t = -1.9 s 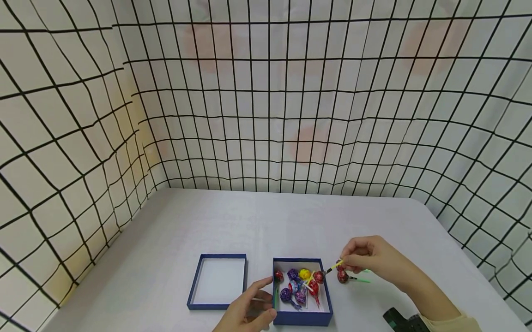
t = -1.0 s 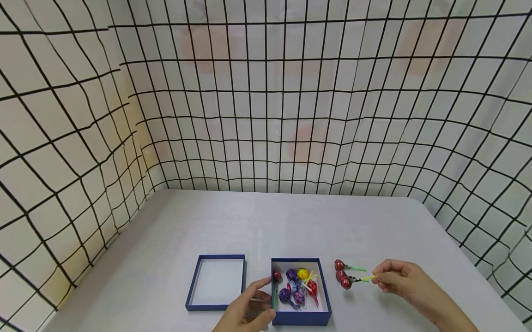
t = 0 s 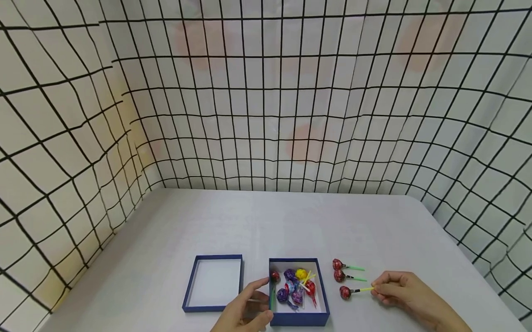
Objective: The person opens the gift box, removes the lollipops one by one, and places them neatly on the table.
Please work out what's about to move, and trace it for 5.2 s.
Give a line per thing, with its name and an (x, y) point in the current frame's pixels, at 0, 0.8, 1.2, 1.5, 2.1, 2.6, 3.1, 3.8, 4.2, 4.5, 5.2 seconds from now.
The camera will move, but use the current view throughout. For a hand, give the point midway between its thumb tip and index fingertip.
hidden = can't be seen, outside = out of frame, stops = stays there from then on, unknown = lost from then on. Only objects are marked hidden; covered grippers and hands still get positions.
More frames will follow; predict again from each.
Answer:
right hand: (375, 285) (375, 291) (374, 291) (374, 291) (375, 287) (370, 279) (345, 277) (317, 285) (310, 288) stops

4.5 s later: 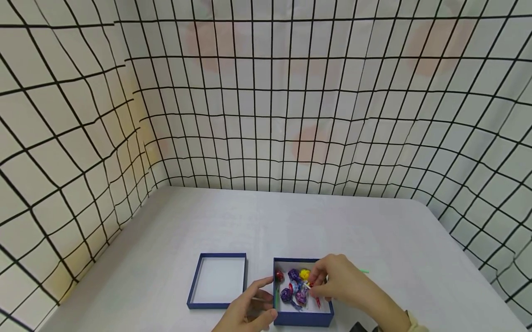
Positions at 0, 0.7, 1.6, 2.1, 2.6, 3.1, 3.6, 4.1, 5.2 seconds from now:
dark purple lollipop with white stick: (294, 275) (294, 274) (295, 276) (296, 275) (303, 268) (321, 272) (341, 279) (353, 289) (355, 302)
right hand: (313, 290) (313, 291) (314, 282) (316, 278) (328, 271) (351, 272) (376, 278) (390, 285) (389, 299)

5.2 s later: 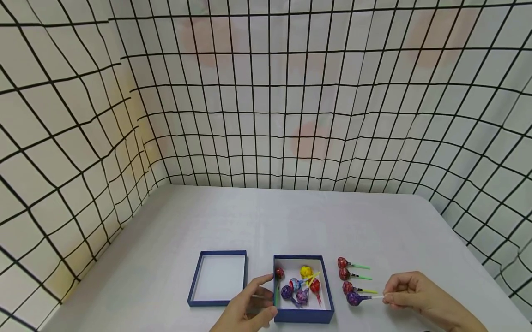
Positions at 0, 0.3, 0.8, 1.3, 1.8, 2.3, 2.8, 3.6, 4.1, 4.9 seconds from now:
right hand: (390, 295) (388, 297) (387, 298) (383, 297) (383, 299) (383, 299) (382, 290) (337, 270) (320, 271) (317, 277)

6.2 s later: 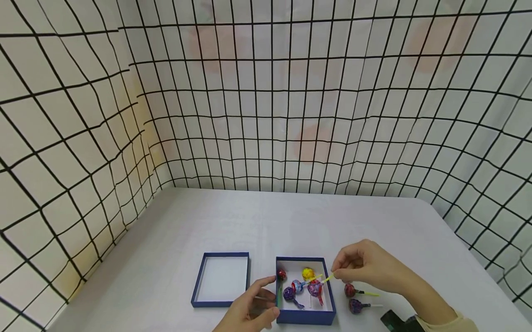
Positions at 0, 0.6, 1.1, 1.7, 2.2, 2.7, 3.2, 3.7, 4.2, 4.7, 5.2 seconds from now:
pink-purple lollipop with yellow stick: (315, 288) (342, 296) (356, 307) (358, 312) (361, 320) stops
right hand: (338, 273) (374, 283) (389, 295) (391, 304) (391, 309) (393, 317) (391, 320) (392, 320) (394, 319) (372, 289) (341, 279)

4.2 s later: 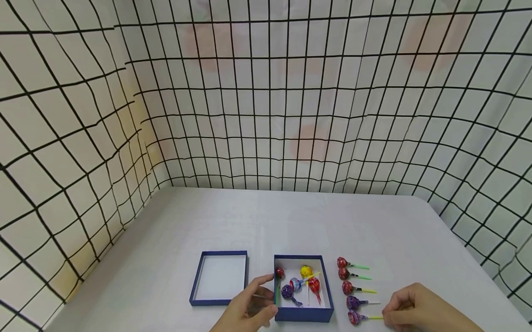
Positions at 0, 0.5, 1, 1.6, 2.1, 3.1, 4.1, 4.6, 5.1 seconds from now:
blue and red lollipop with yellow stick: (296, 284) (296, 284) (296, 284) (296, 284) (296, 284) (296, 282) (295, 275) (298, 268) (318, 258)
right hand: (391, 315) (369, 286) (339, 276) (321, 274) (316, 276) (319, 278) (316, 274) (322, 270) (342, 263)

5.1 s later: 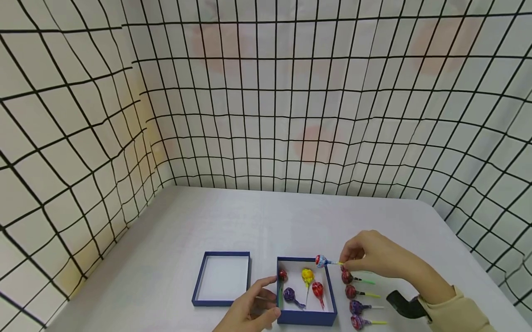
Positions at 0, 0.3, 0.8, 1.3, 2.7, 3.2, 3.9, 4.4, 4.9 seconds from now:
blue and red lollipop with yellow stick: (322, 261) (339, 259) (359, 260) (374, 264) (384, 272) stops
right hand: (346, 267) (363, 264) (382, 265) (396, 268) (405, 274) (402, 272) (379, 257) (351, 258) (326, 265)

